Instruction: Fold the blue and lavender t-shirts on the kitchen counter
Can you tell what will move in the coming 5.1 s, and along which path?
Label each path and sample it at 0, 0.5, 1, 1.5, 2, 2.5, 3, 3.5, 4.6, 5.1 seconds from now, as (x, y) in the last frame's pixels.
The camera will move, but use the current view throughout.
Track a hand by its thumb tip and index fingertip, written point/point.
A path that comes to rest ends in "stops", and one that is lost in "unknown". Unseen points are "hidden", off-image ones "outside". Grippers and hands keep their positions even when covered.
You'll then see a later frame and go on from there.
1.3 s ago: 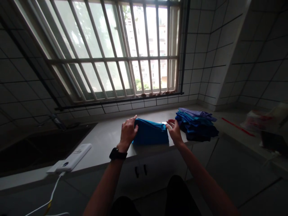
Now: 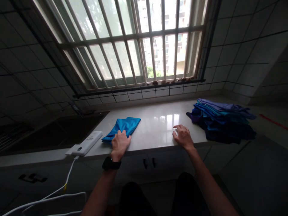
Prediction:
lavender printed t-shirt: (226, 107) (226, 107) (226, 107) (226, 107) (206, 107) (184, 106) (157, 138) (161, 140) stops
left hand: (129, 134)/(125, 132) (130, 129)/(129, 127) (157, 134)/(156, 134) (157, 136)/(156, 136) (157, 136)/(157, 137) (156, 135)/(157, 129) (153, 135)/(150, 123) (151, 133)/(153, 132) (152, 133)/(153, 127) (153, 133)/(153, 127)
right hand: (175, 131)/(172, 128) (174, 131)/(171, 128) (173, 131)/(171, 129) (181, 122)/(178, 118) unknown

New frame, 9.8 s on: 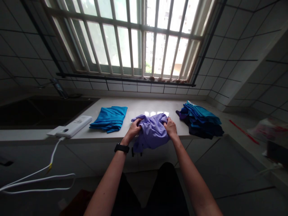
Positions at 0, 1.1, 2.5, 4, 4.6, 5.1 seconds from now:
lavender printed t-shirt: (151, 131) (163, 116) (157, 126) (148, 133) (155, 131) (142, 145)
left hand: (144, 124)/(145, 120) (142, 121)/(144, 124) (140, 129)/(138, 132) (139, 114)/(137, 118) (137, 107)/(140, 111) (144, 117)/(139, 118)
right hand: (165, 122)/(165, 120) (177, 67)/(176, 74) (162, 84)/(165, 86) (165, 95)/(164, 100) (167, 103)/(162, 103) (151, 121)/(153, 122)

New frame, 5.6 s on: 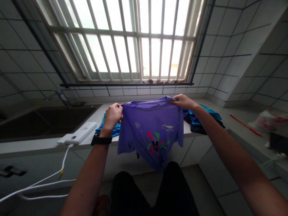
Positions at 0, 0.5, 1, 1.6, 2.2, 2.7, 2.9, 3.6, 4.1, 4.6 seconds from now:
pile of blue and dark clothes: (203, 120) (203, 120) (203, 120) (203, 120) (203, 120) (203, 120) (203, 120) (202, 115) (207, 115) (206, 115)
left hand: (122, 108)/(123, 110) (140, 122)/(141, 117) (141, 123)/(140, 120) (140, 123)/(138, 120) stops
right hand: (166, 102)/(172, 106) (166, 116)/(165, 111) (162, 121)/(162, 116) (180, 109)/(178, 105) (160, 117)/(160, 114) (157, 122)/(158, 117) (157, 122)/(157, 117) (186, 117)/(185, 112) (189, 114)/(187, 111) (162, 118)/(162, 115)

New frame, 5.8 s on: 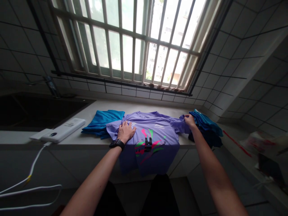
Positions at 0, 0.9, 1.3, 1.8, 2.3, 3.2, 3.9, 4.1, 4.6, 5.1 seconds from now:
left hand: (134, 126)/(131, 123) (134, 127)/(131, 123) (134, 127)/(131, 123) (134, 127)/(131, 123) (134, 127)/(131, 123) (134, 127)/(131, 123) (134, 127)/(131, 123) (135, 128)/(136, 124) (118, 126)/(114, 125) (110, 120)/(105, 115)
right hand: (184, 117)/(183, 116) (178, 126)/(177, 125) (171, 127)/(169, 125) (172, 124)/(173, 123) (172, 124)/(171, 122) (174, 116)/(172, 115) (166, 126)/(169, 122) stops

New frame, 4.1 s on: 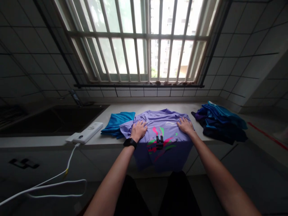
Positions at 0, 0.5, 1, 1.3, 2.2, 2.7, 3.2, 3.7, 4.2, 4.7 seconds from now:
blue t-shirt: (116, 124) (116, 124) (116, 124) (116, 124) (116, 124) (116, 124) (116, 124) (124, 124) (122, 122) (119, 121)
left hand: (146, 127)/(147, 123) (131, 126)/(127, 125) (123, 121)/(118, 117) (123, 114)/(119, 107) (116, 121)/(114, 113) (121, 125)/(117, 126) (121, 114)/(121, 116) (131, 116)/(127, 114) (126, 123)/(124, 122) (128, 129)/(126, 125)

